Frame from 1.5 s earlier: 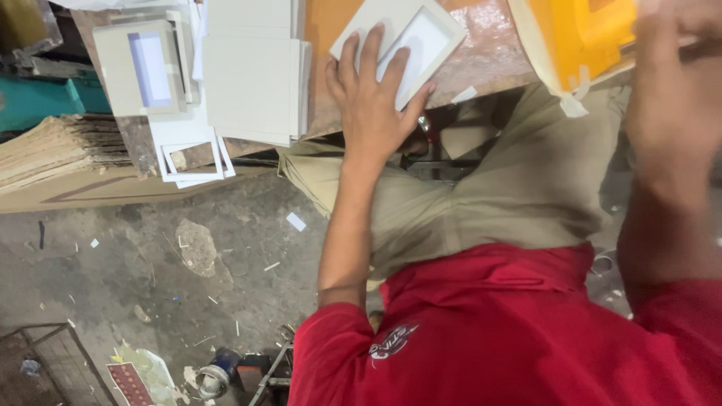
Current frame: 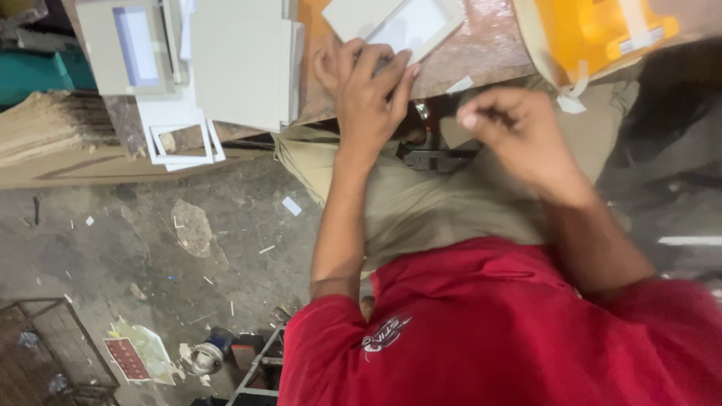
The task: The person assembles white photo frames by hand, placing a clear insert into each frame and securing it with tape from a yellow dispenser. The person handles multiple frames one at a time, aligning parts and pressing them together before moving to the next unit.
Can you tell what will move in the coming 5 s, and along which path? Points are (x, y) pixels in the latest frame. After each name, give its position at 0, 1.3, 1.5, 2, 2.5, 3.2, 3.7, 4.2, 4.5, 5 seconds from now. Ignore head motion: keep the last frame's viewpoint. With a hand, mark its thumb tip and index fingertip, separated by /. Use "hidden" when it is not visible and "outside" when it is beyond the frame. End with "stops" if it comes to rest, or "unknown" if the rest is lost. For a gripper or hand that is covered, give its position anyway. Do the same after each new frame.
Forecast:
white cardboard photo frame: (395, 17) (403, 27) (401, 27) (392, 13) outside outside (513, 53) (455, 19) (449, 24) (416, 17)
left hand: (416, 71)/(409, 57) (407, 76)/(401, 59) (409, 74)/(401, 55) (406, 69)/outside (408, 50)/outside (453, 65)/outside (501, 146)/outside (458, 84)/outside (452, 85)/outside (422, 78)/outside
right hand: (466, 121)/(463, 109) (450, 54)/(482, 24) (440, 45)/(471, 17) (426, 41)/(457, 2) (429, 23)/outside (490, 32)/(504, 1) outside outside outside (625, 46)/(683, 19)

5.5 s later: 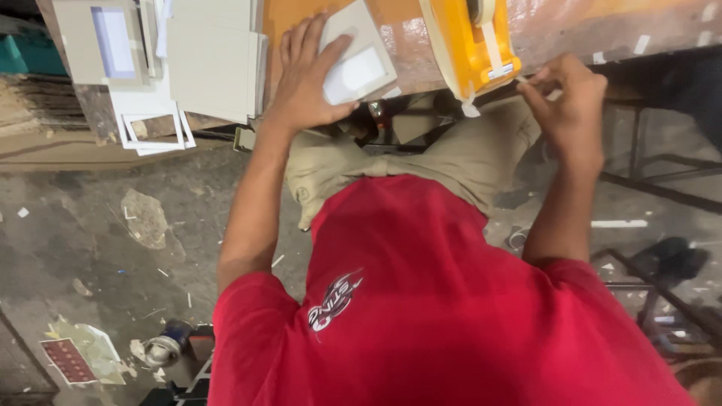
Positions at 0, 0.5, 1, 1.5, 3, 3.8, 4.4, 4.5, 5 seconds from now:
white cardboard photo frame: (354, 54) (353, 62) (369, 60) (372, 62) (368, 51) (369, 48) (375, 55) (363, 54) (366, 54)
left hand: (349, 107)/(351, 39) (372, 92)/(315, 29) (384, 100)/(345, 38) (389, 94)/(350, 48) (391, 95)/(354, 43) (387, 101)/(337, 44) (381, 112)/(360, 39) (376, 111)/(360, 33) (380, 110)/(358, 39)
right hand: (524, 88)/(543, 81) (426, 115)/(442, 78) (410, 87)/(411, 82) (401, 89)/(416, 35) (400, 83)/(420, 47) (407, 89)/(409, 73) (519, 56)/(534, 45) (526, 67)/(534, 63) (526, 91)/(530, 100)

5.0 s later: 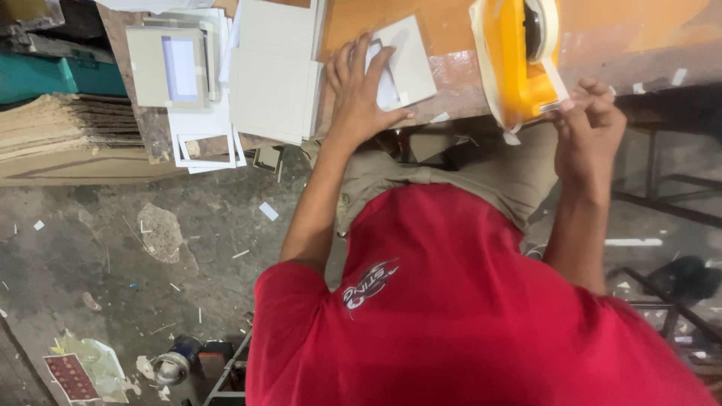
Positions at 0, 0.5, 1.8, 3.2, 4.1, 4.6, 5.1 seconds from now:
white cardboard photo frame: (397, 64) (395, 65) (389, 44) (403, 62) (396, 49) (396, 53) (384, 43)
left hand: (409, 118)/(390, 50) (408, 116)/(387, 49) (396, 94)/(366, 16) (402, 126)/(338, 48) (394, 103)/(370, 36) (394, 103)/(370, 38) (365, 81)/(367, 48)
right hand: (561, 100)/(565, 109) (565, 107)/(568, 103) (439, 100)/(475, 49) (433, 105)/(452, 73) (560, 95)/(563, 90) (559, 122)/(566, 127) (605, 126)/(609, 118)

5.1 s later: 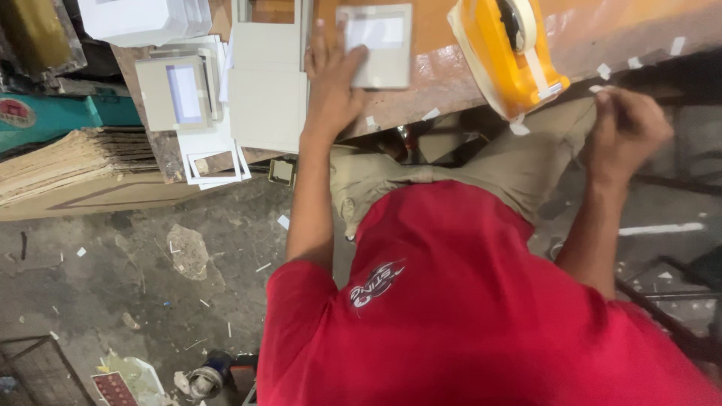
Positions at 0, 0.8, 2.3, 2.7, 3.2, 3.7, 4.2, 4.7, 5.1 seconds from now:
white cardboard photo frame: (375, 46) (368, 40) (374, 46) (370, 40) (366, 55) (386, 65) (398, 84) (358, 53) (358, 53)
left hand: (360, 85)/(358, 53) (401, 73)/(342, 37) (394, 82)/(347, 38) (389, 79)/(340, 32) (386, 101)/(322, 53) (398, 117)/(333, 60) (392, 142)/(371, 65) (300, 78)/(296, 46) (331, 105)/(327, 88)
right hand: (598, 104)/(602, 97) (411, 68)/(434, 16) (399, 71)/(414, 45) (395, 66)/(401, 46) (399, 82)/(404, 75) (406, 105)/(397, 70) (459, 86)/(470, 84) (544, 93)/(550, 80) (538, 80)/(539, 82)

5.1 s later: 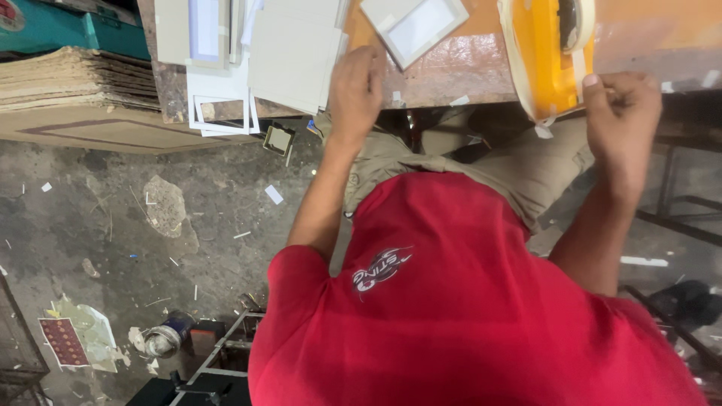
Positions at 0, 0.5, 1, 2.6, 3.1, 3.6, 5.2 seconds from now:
left hand: (371, 71)/(372, 51) (385, 75)/(386, 55) (388, 69)/(381, 46) unknown
right hand: (591, 84)/(590, 87) (586, 115)/(593, 117) (616, 106)/(623, 106) (466, 108)/(479, 75) (463, 111)/(477, 79) (446, 119)/(453, 86) (446, 122)/(452, 91)

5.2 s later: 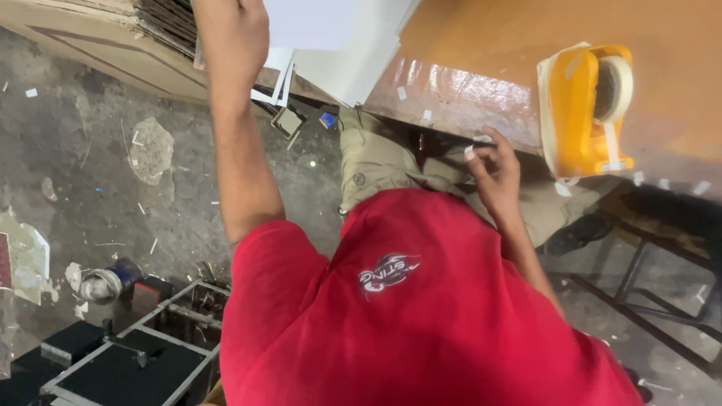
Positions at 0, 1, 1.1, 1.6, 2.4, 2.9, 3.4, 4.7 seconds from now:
white die-cut sheet with window: (307, 17) (517, 62) (523, 61) (482, 58) (475, 65) (486, 58) (490, 65) (489, 65)
left hand: outside (465, 93)/(457, 72) (470, 95)/(463, 78) (465, 99)/(464, 89) (474, 100)/(496, 73) (486, 62)/(514, 43) (485, 70)/(509, 54) (490, 74)/(511, 58)
right hand: (469, 154)/(483, 128) (532, 87)/(531, 110) (539, 83)/(534, 93) (518, 101)/(514, 130) (515, 112)/(520, 110) (551, 118)/(577, 100) (551, 101)/(578, 76) (533, 95)/(545, 110)

